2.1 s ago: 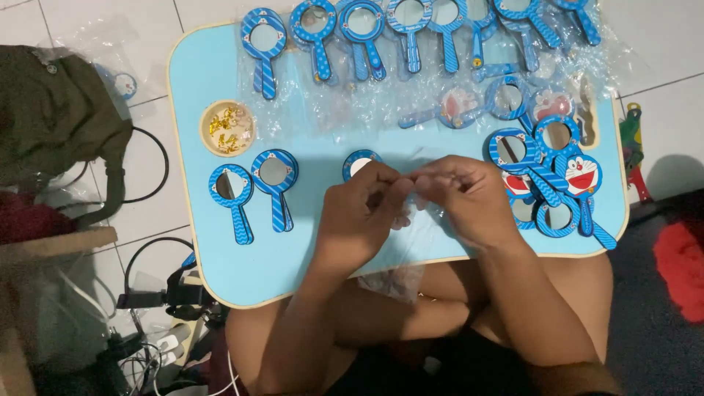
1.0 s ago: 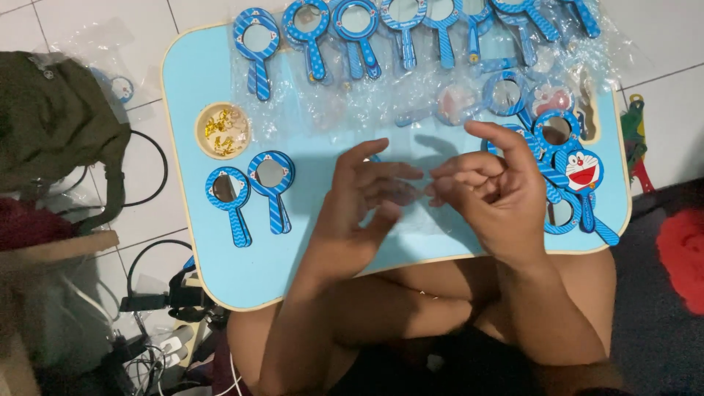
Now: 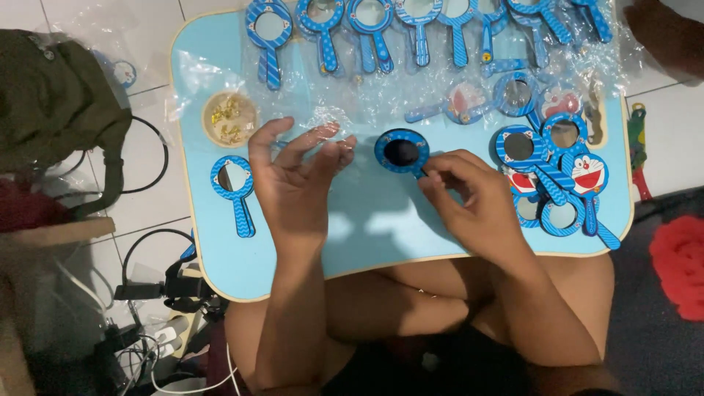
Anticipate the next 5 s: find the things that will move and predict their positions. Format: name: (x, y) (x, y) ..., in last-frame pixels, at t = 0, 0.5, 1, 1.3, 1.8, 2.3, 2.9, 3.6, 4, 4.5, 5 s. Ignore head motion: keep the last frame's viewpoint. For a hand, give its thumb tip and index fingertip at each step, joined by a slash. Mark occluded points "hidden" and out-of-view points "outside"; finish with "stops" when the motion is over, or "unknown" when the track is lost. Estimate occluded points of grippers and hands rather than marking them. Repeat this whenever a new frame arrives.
blue polka-dot hand mirror: (411, 161) (411, 168) (410, 171) (412, 171) (400, 167) (374, 155) (383, 146) (385, 140) (375, 143) (362, 140) (416, 173)
clear plastic sleeve: (264, 116) (268, 125) (274, 125) (277, 123) (315, 117) (324, 126) (358, 130) (378, 142) (370, 149) (358, 145) (413, 193)
left hand: (331, 152)/(289, 125) (336, 150)/(294, 123) (337, 152)/(296, 126) (341, 152)/(300, 126) (383, 164)/(364, 128) (373, 166)/(341, 120) (358, 158)/(352, 114) (393, 181)/(392, 153) (391, 167)/(397, 172) (377, 163)/(379, 156) (411, 199)/(411, 193)
right hand: (424, 183)/(422, 176) (426, 199)/(420, 186) (425, 197)/(421, 187) (429, 198)/(423, 187) (416, 192)/(421, 164) (427, 198)/(430, 187) (424, 192)/(417, 180) (415, 194)/(412, 181) (416, 191)/(404, 182) (468, 170)/(437, 157) (421, 179)/(423, 178)

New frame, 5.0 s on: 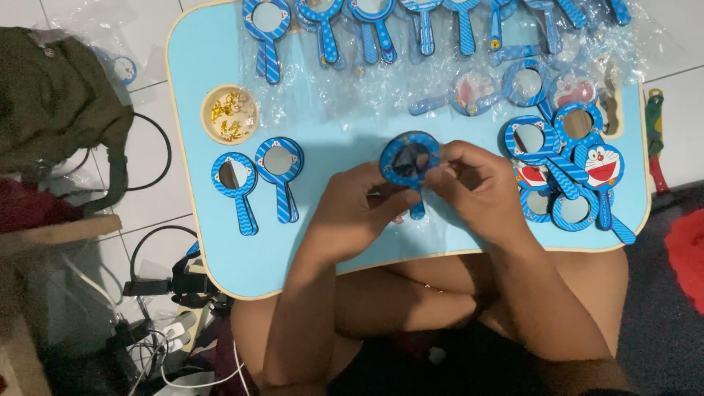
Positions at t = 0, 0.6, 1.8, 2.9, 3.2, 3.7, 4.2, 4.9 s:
blue polka-dot hand mirror: (411, 169) (441, 142) (350, 121) (385, 140) (337, 116) (254, 12) (262, 20) (262, 20)
clear plastic sleeve: (414, 187) (441, 160) (353, 129) (389, 155) (347, 128) (258, 34) stops
left hand: (411, 194)/(411, 187) (421, 191)/(410, 162) (348, 146)/(346, 135) (402, 164)/(395, 161) (360, 138)/(360, 132) (255, 38)/(211, 3) (183, 85)/(128, 60) (170, 309)/(140, 321)
right hand: (422, 172)/(424, 172) (461, 143)/(458, 155) (414, 189)/(410, 150) (405, 192)/(403, 186) (401, 199)/(394, 189) (393, 195)/(385, 180) (394, 193)/(385, 175) (392, 191)/(383, 173)

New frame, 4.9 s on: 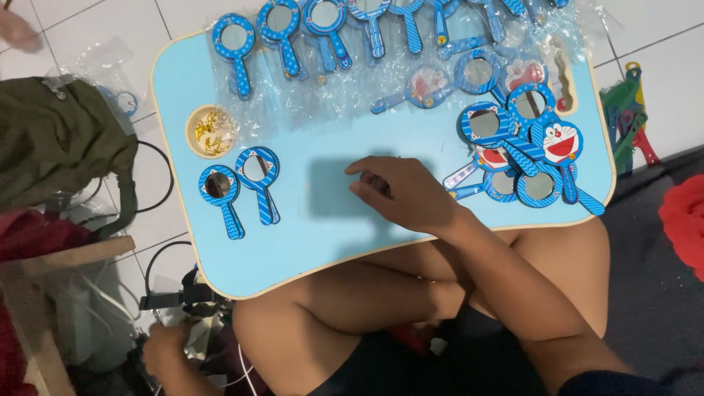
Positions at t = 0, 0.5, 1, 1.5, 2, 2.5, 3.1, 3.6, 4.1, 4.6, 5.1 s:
small clear plastic scrap: hidden hidden hidden (286, 200) (364, 173) (381, 149) (440, 127) (220, 275) stops
left hand: (187, 318)/(161, 331) (173, 313)/(168, 317) (137, 322)/(127, 331) (270, 201)/(244, 160) (341, 168)/(355, 171) (155, 220)/(139, 208) (195, 256)/(173, 257) (230, 250)/(201, 225) (219, 248)/(217, 257) (198, 280)/(179, 289) (173, 165)/(158, 157)
right hand: (359, 190)/(352, 174) (356, 183)/(349, 172) (358, 189)/(351, 172) (367, 180)/(350, 168) (381, 163)/(373, 163) (396, 144)/(404, 135) (448, 111)/(432, 112) (339, 234)/(330, 167) (507, 154)/(521, 103) (527, 143)/(531, 124) (548, 142)/(535, 102)

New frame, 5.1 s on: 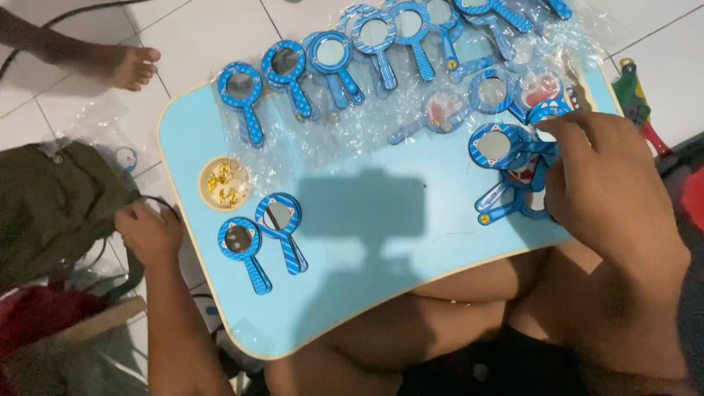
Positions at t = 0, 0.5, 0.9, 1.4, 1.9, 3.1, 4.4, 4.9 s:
clear plastic sleeve: hidden hidden hidden (93, 141) (415, 213) (443, 251) (415, 207) (414, 176)
left hand: (163, 211)/(146, 204) (157, 147)/(112, 130) (150, 168)/(144, 168) (108, 177)/(108, 177) (379, 196)/(395, 189) (382, 233)/(409, 248) (376, 194)/(392, 186) (377, 199)/(385, 185)
right hand: (570, 162)/(552, 124) (387, 189)/(376, 161) (369, 180)/(358, 167) (384, 192)/(373, 173) (440, 161)/(428, 172) (471, 206)/(442, 206) (437, 173)/(428, 166) (429, 179)/(418, 193)

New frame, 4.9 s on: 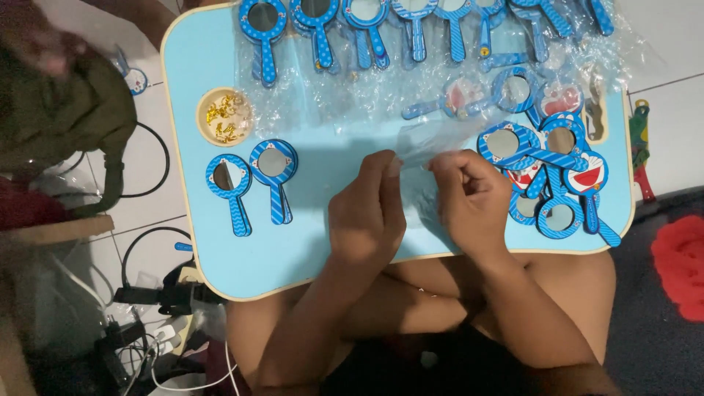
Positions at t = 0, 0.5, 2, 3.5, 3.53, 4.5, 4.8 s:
clear plastic sleeve: (429, 154) (354, 170) (176, 154) (258, 153) (258, 152) (271, 160) (266, 170)
blue striped hand mirror: (274, 174) (274, 174) (369, 158) (412, 169) (412, 169) (419, 162) (409, 171)
left hand: (389, 168)/(399, 156) (318, 161)/(334, 157) (257, 174)/(227, 159) (310, 149)/(289, 140) (312, 151)/(290, 141) (364, 171)/(293, 109) (348, 160)/(273, 113)
right hand: (441, 161)/(428, 173) (434, 162)/(415, 170) (404, 193)/(393, 174) (454, 189)/(440, 174) (454, 189)/(440, 174) (459, 181)/(448, 164) (453, 185)/(441, 171)

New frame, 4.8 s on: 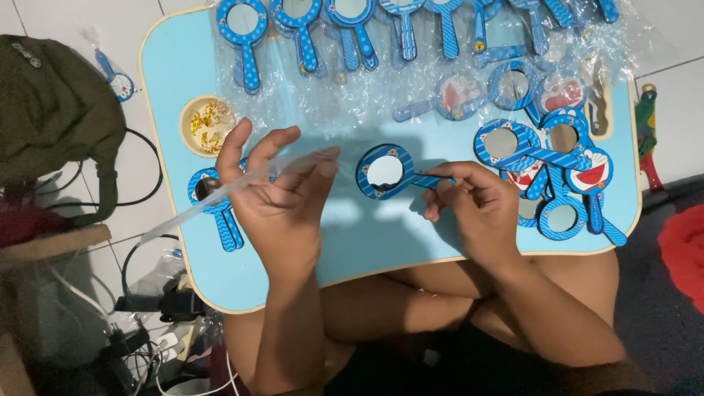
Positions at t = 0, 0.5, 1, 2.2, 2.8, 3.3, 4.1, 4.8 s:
clear plastic sleeve: (242, 187) (225, 133) (241, 122) (267, 122) (299, 115) (345, 121) (364, 125) (357, 136)
blue striped hand mirror: (399, 175) (400, 179) (403, 177) (395, 175) (376, 173) (377, 169) (382, 164) (372, 154)
left hand: (329, 171)/(246, 126) (328, 168)/(245, 128) (335, 172)/(265, 123) (345, 173)/(278, 119) (380, 191)/(341, 127) (387, 200)/(344, 127) (353, 174)/(347, 131) (375, 176)/(369, 150)
right hand: (445, 188)/(432, 174) (446, 190)/(434, 176) (450, 188)/(438, 174) (438, 189)/(427, 173) (424, 211)/(431, 187) (403, 231)/(410, 220) (408, 223)/(407, 194) (413, 207)/(404, 179)

